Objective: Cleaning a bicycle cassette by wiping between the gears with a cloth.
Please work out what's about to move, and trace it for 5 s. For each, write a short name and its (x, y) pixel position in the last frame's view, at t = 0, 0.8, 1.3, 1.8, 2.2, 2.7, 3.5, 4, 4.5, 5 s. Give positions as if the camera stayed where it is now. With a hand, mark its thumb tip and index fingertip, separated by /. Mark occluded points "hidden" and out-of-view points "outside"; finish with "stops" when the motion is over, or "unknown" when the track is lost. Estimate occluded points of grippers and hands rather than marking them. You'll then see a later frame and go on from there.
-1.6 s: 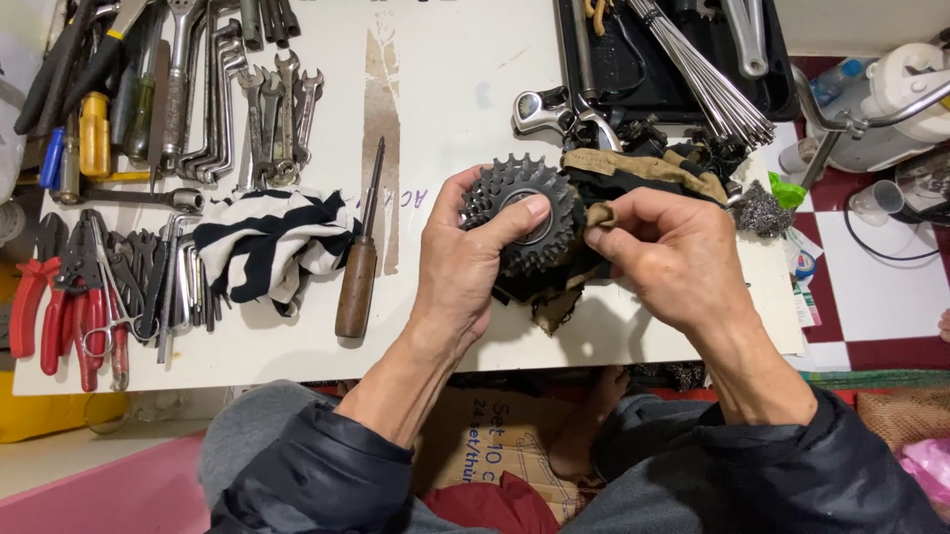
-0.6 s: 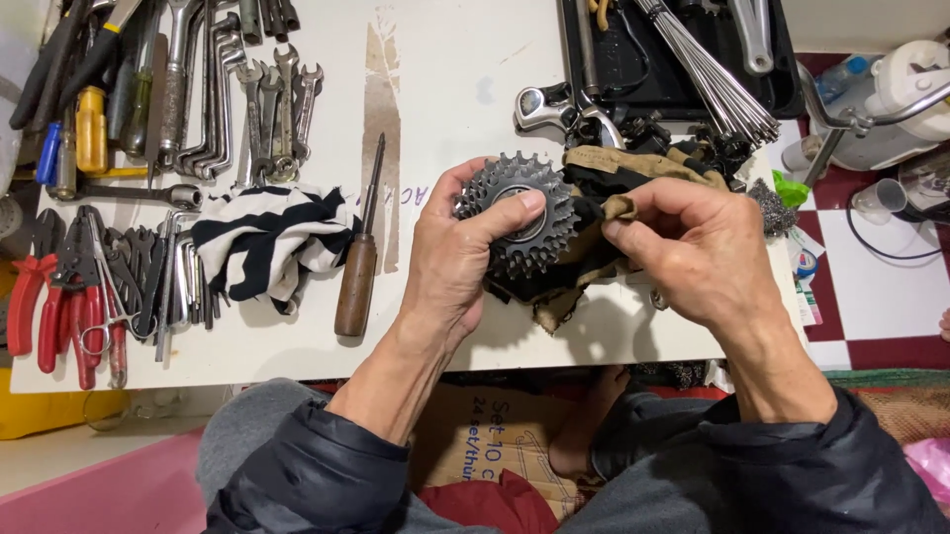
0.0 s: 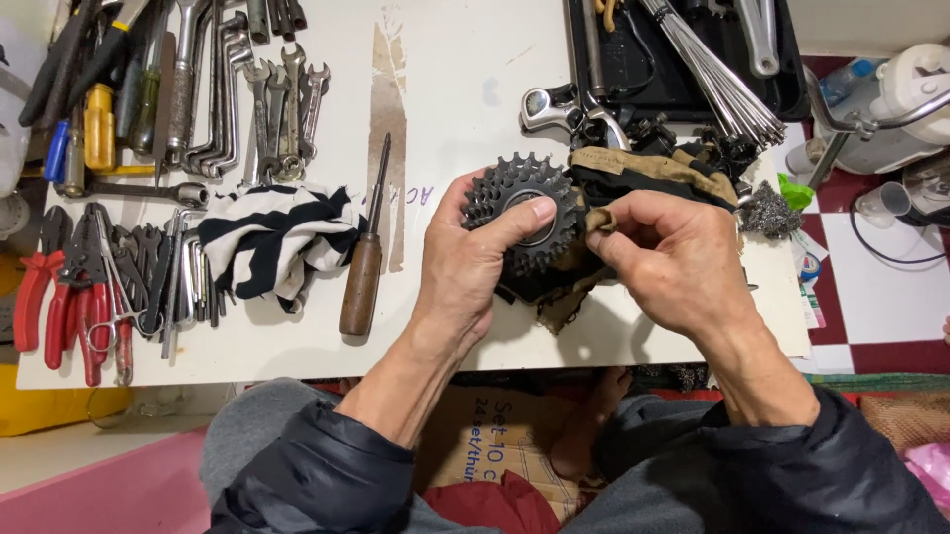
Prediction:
left hand: (545, 204)/(508, 176) (542, 203)/(501, 177) (543, 200)/(503, 176) (541, 197)/(499, 174) (552, 203)/(512, 179) (530, 197)/(488, 170) (547, 206)/(505, 169) (551, 211)/(515, 176) (558, 217)/(522, 176) (532, 192)/(501, 176)
right hand: (591, 238)/(582, 234) (592, 240)/(587, 235) (632, 211)/(622, 194) (596, 237)/(585, 225) (600, 228)/(592, 218) (606, 217)/(606, 202) (601, 224)/(603, 216) (600, 228)/(598, 228) (602, 238)/(597, 236) (616, 212)/(613, 195)

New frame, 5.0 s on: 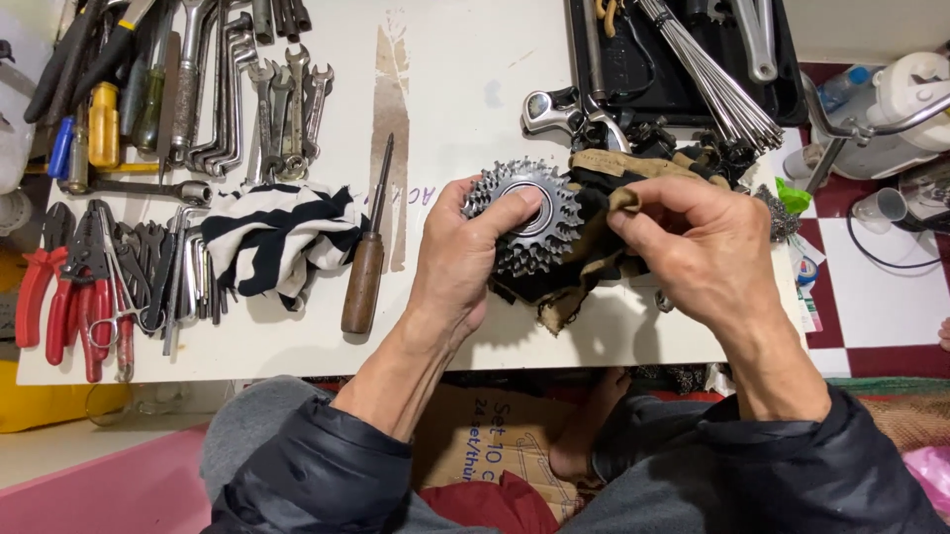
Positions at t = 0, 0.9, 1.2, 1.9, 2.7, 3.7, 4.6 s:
left hand: (536, 193)/(505, 176) (541, 199)/(519, 176) (544, 203)/(521, 171) (534, 192)/(505, 156) (546, 205)/(516, 159) (530, 187)/(493, 159) (549, 204)/(515, 167)
right hand: (618, 213)/(615, 196) (611, 219)/(600, 216) (607, 232)/(603, 236) (616, 216)/(612, 213) (611, 223)/(602, 226) (619, 222)/(616, 222) (608, 212)/(602, 213)

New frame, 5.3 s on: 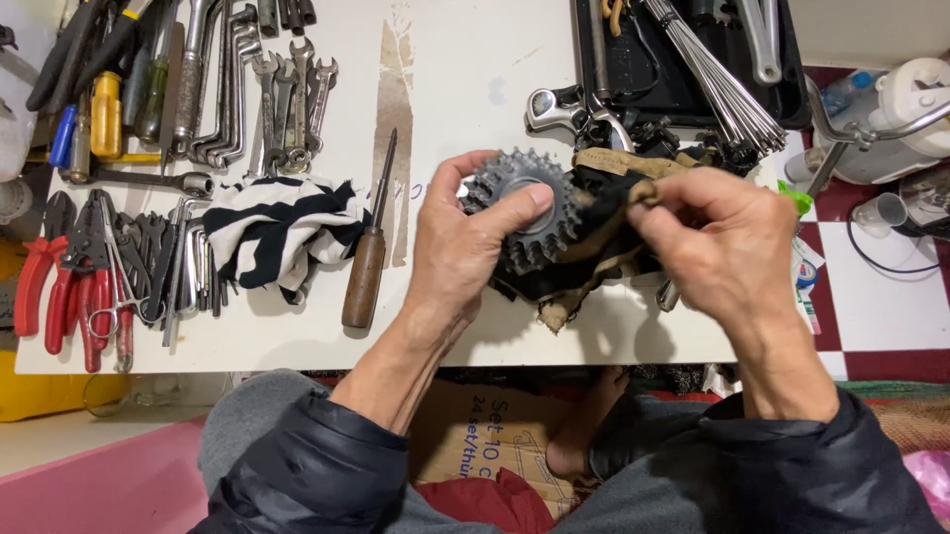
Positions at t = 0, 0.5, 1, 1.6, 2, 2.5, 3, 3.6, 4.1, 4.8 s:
metal bicycle cassette: (524, 208) (529, 215) (533, 219) (520, 208) (532, 207) (523, 206) (529, 215) (536, 220) (530, 214) (541, 231)
left hand: (543, 195)/(502, 158) (549, 202)/(508, 170) (554, 203)/(513, 172) (538, 191)/(496, 166) (551, 201)/(519, 171) (536, 192)/(502, 160) (551, 208)/(517, 166) (561, 217)/(529, 170) (558, 217)/(528, 165) (573, 237)/(549, 184)
right hand: (640, 202)/(635, 196) (607, 215)/(598, 214) (605, 217)/(599, 214) (611, 231)/(608, 233) (613, 214)/(603, 210) (627, 208)/(622, 199) (616, 218)/(607, 221) (627, 217)/(618, 218) (651, 195)/(650, 188) (621, 199)/(611, 195)

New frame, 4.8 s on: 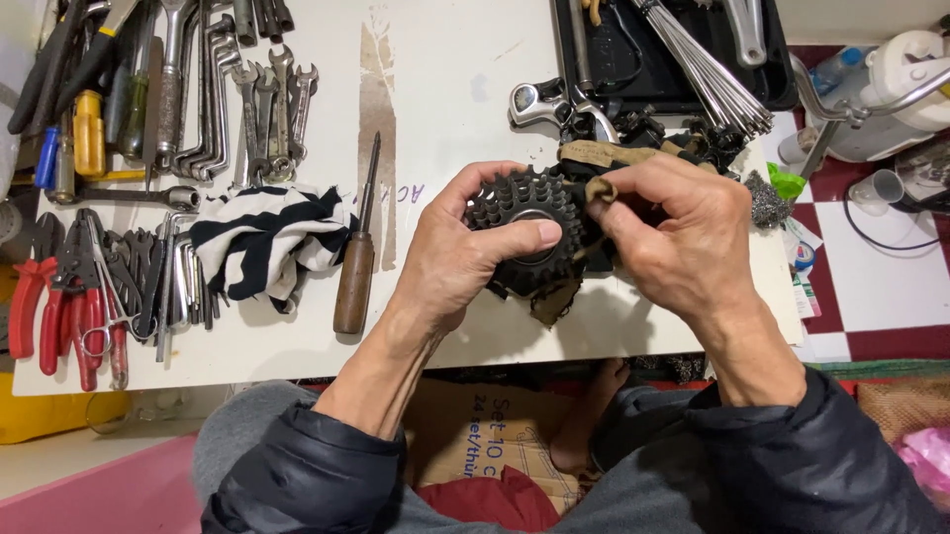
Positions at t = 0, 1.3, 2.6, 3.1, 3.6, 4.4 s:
metal bicycle cassette: (522, 227) (522, 227) (544, 238) (528, 223) (519, 210) (502, 193)
black and tan striped cloth: (595, 217) (595, 218) (603, 193) (602, 204) (592, 210) (583, 220)
left hand: (554, 231)/(529, 179) (555, 231)/(526, 178) (549, 231)/(539, 184) (522, 207)/(513, 164) (519, 199)/(504, 156) (504, 179)/(479, 144)
right hand: (602, 191)/(592, 188) (619, 193)/(616, 185) (607, 201)/(598, 172) (608, 215)/(594, 177) (603, 197)/(611, 192) (592, 224)/(587, 227)

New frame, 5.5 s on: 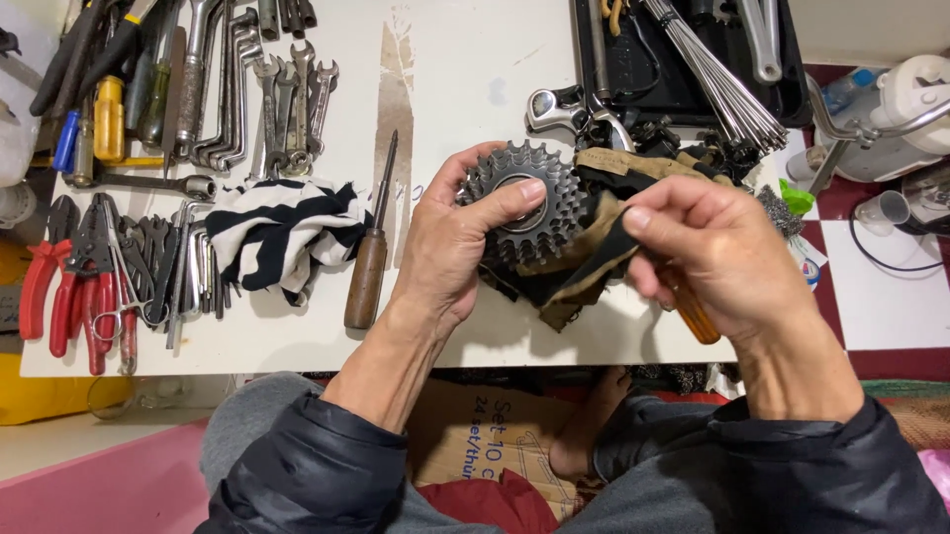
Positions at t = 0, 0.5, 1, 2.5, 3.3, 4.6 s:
metal bicycle cassette: (522, 203) (513, 210) (519, 215) (535, 232) (514, 208) (524, 209)
left hand: (535, 192)/(507, 147) (536, 191)/(503, 156) (544, 201)/(513, 163) (558, 223)/(533, 182) (536, 189)/(501, 155) (545, 199)/(504, 162)
right hand: (624, 223)/(624, 228) (602, 228)/(597, 225) (589, 233)/(586, 233) (610, 204)/(605, 207) (600, 215)/(599, 210) (598, 213)/(597, 211)

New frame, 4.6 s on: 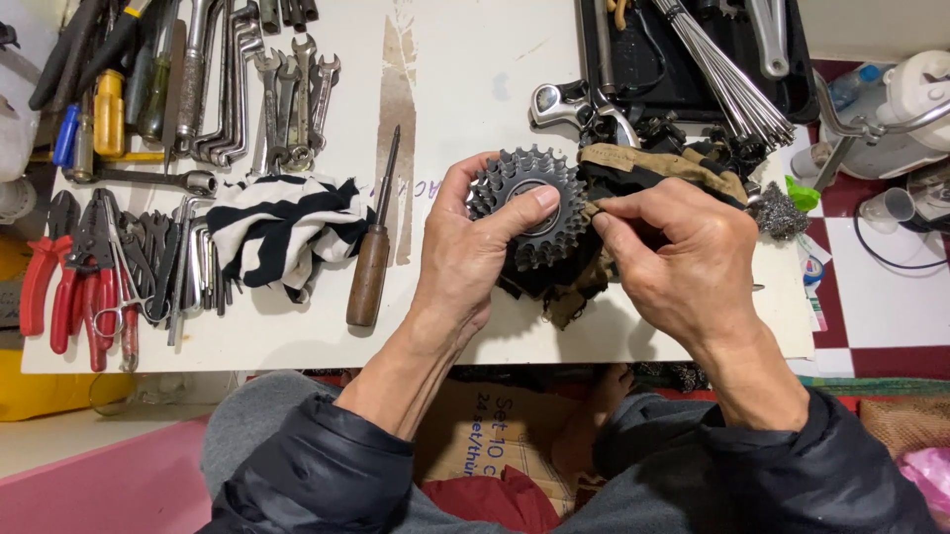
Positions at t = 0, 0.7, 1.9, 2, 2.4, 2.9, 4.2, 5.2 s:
left hand: (550, 196)/(508, 158) (531, 187)/(495, 162) (535, 188)/(502, 161) (535, 191)/(505, 161) (538, 190)/(511, 160) (537, 189)/(509, 161) (524, 178)/(521, 188) (479, 162)/(493, 176)
right hand: (603, 210)/(602, 208) (612, 204)/(608, 203) (599, 222)/(595, 221) (594, 225)/(593, 225) (591, 234)/(588, 232) (595, 234)/(590, 233) (605, 231)/(603, 228) (597, 240)/(593, 232)

